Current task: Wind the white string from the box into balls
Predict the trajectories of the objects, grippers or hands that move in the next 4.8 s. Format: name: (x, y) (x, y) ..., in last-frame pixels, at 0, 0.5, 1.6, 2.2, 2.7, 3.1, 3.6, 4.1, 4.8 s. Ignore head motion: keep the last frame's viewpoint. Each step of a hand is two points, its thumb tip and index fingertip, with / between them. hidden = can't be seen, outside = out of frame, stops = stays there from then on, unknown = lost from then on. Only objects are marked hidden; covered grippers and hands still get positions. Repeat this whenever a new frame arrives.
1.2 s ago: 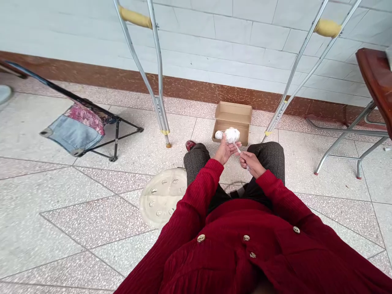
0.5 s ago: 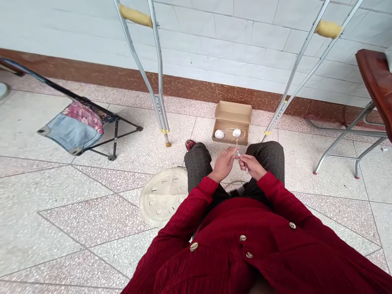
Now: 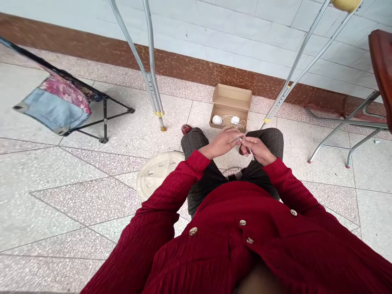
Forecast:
left hand: (241, 140)/(245, 139) (238, 138)/(239, 141) (235, 139)/(236, 144) (237, 141)/(235, 146) (238, 143)/(237, 152) (235, 150)/(231, 157) (235, 142)/(233, 151) (233, 152)/(229, 159) (235, 150)/(233, 159)
right hand: (241, 140)/(238, 145) (242, 140)/(239, 146) (240, 144)/(233, 141) (240, 142)/(235, 143) (239, 147)/(231, 141) (241, 139)/(237, 137) (241, 151)/(231, 144) (239, 153)/(233, 135) (237, 154)/(231, 133)

